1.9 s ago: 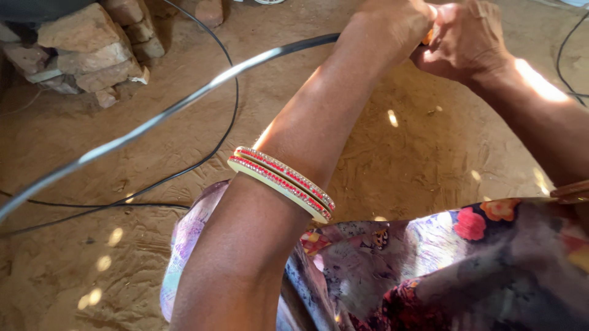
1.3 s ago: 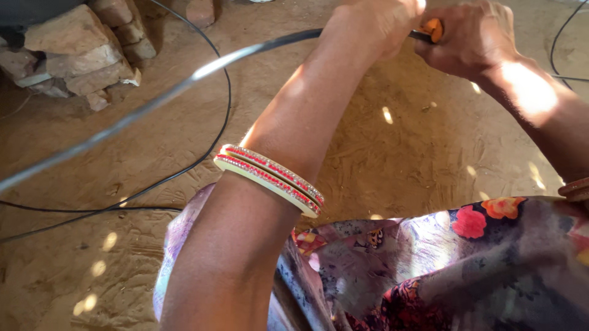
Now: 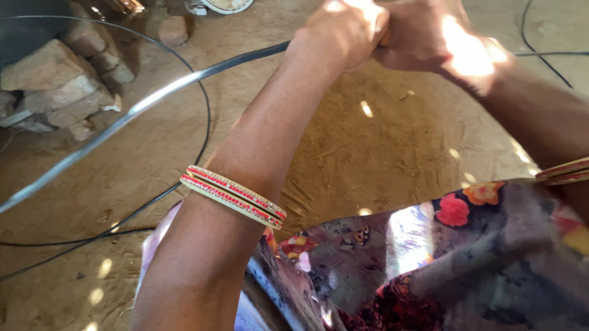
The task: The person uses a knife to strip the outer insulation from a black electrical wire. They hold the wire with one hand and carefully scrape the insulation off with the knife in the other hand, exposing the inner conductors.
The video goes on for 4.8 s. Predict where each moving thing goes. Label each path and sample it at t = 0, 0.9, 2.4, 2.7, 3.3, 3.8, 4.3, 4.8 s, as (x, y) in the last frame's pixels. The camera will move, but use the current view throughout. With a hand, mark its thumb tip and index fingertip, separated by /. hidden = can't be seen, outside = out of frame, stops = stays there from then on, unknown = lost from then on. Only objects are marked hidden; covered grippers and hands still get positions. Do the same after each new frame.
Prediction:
black electrical wire: (274, 50) (265, 44) (266, 30) (367, 20) (369, 33) (267, 32) (373, 32) (258, 40)
orange-handled knife: hidden (396, 19) (389, 18) (398, 19) (408, 32) (375, 30) (444, 26) (375, 34)
left hand: (364, 40)/(374, 30) (371, 25)/(377, 15) (368, 27)/(374, 11) (330, 11)/(331, 3) (328, 19)/(328, 15) (368, 23)/(362, 30) (296, 41)/(305, 45) (341, 43)/(348, 36)
right hand: (371, 46)/(370, 29) (377, 31)/(385, 23) (373, 37)/(377, 19) (396, 40)/(403, 30) (410, 51)/(412, 39) (371, 46)/(374, 32) (434, 43)/(441, 37) (375, 49)/(377, 33)

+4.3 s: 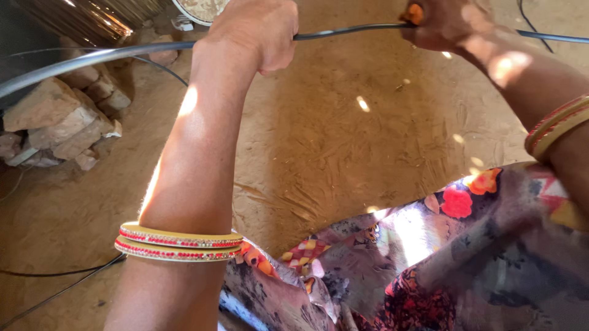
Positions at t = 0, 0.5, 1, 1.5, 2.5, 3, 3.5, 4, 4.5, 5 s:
black electrical wire: (341, 31) (225, 56) (227, 55) (354, 46) (362, 48) (238, 101) (247, 97) (367, 43) (232, 120) (360, 41)
orange-handled knife: (414, 14) (343, 33) (357, 22) (409, 29) (382, 32) (355, 39) (362, 33) (407, 29) (350, 31) (371, 26)
left hand: (261, 54)/(272, 56) (307, 48)/(315, 40) (311, 39)/(317, 37) (290, 55)/(299, 54) (326, 55)/(330, 53) (323, 56)/(330, 51) (331, 54)/(333, 52) (314, 53)/(320, 55) (322, 52)/(326, 46) (325, 52)/(324, 58)
right hand: (407, 33)/(414, 26) (345, 48)/(345, 32) (354, 41)/(359, 28) (406, 47)/(407, 32) (378, 50)/(380, 29) (359, 51)/(348, 37) (353, 50)/(352, 30) (402, 40)/(406, 29) (345, 36)/(357, 25) (363, 37)/(372, 26)

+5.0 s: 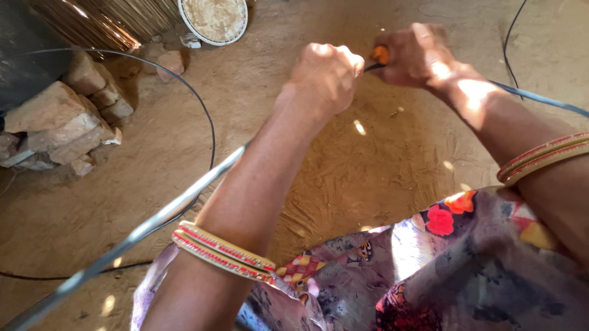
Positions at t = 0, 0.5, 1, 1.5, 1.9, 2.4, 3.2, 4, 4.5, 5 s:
black electrical wire: (370, 68) (365, 64) (359, 73) (218, 190) (219, 193) (183, 242) (228, 183) (389, 73) (234, 167) (375, 71)
orange-handled knife: (380, 55) (400, 53) (367, 62) (371, 66) (373, 69) (372, 75) hidden (421, 64) (405, 61) (388, 58)
left hand: (338, 77)/(336, 81) (315, 77)/(319, 86) (330, 82)/(338, 81) (340, 89)/(347, 86) (344, 90)/(350, 91) (348, 101)/(352, 96) (346, 95)/(345, 94) (339, 88)/(334, 95) (343, 89)/(344, 84) (339, 77)/(341, 83)
right hand: (373, 64)/(380, 55) (396, 63)/(402, 59) (359, 72)/(370, 58) (366, 77)/(372, 66) (371, 80)/(373, 70) (370, 90)/(365, 77) (362, 88)/(355, 76) (409, 79)/(417, 73) (356, 83)/(353, 70) (378, 75)/(387, 62)

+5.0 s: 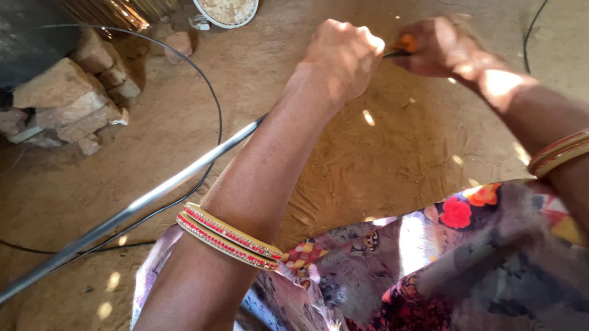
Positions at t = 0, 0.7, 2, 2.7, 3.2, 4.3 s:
black electrical wire: (392, 55) (248, 122) (223, 173) (225, 176) (224, 175) (193, 221)
orange-handled knife: (406, 43) (379, 57) hidden hidden hidden hidden
left hand: (355, 59)/(356, 65) (347, 67)/(351, 65) (346, 93)/(353, 85) (354, 94)/(359, 82) (355, 99)/(354, 89) (359, 100)/(360, 92)
right hand: (394, 61)/(404, 47) (367, 64)/(364, 48) (392, 75)/(390, 71) (391, 76)/(395, 71) (388, 78)/(394, 71) (382, 84)/(404, 76)

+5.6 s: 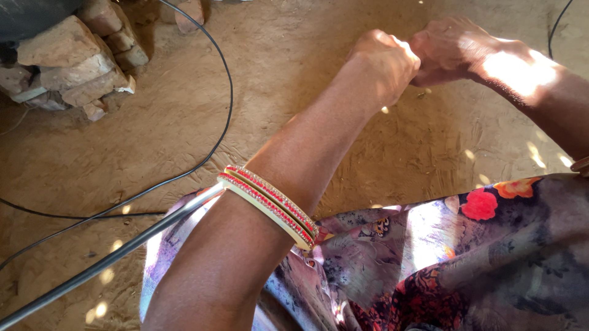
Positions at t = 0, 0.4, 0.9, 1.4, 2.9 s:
black electrical wire: (202, 198) (203, 197) (207, 192) (224, 177) (275, 102)
left hand: (379, 92)/(384, 77) (378, 97)/(380, 77) (371, 100)/(376, 84) (365, 99)/(372, 87) (410, 15)/(410, 25)
right hand: (406, 76)/(430, 67) (407, 78)/(432, 74) (418, 85)/(433, 71) (418, 87)/(430, 75) (417, 23)/(426, 5)

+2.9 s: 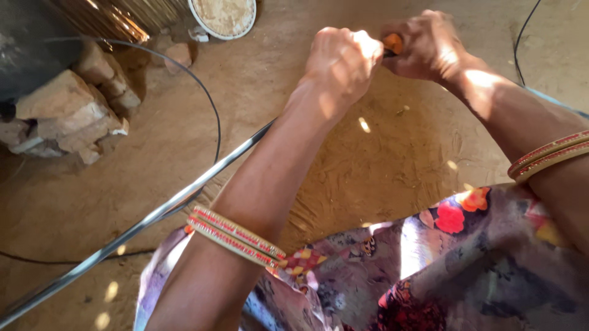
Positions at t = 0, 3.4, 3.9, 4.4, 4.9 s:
black electrical wire: (258, 136) hidden (296, 49) (244, 28) (303, 54)

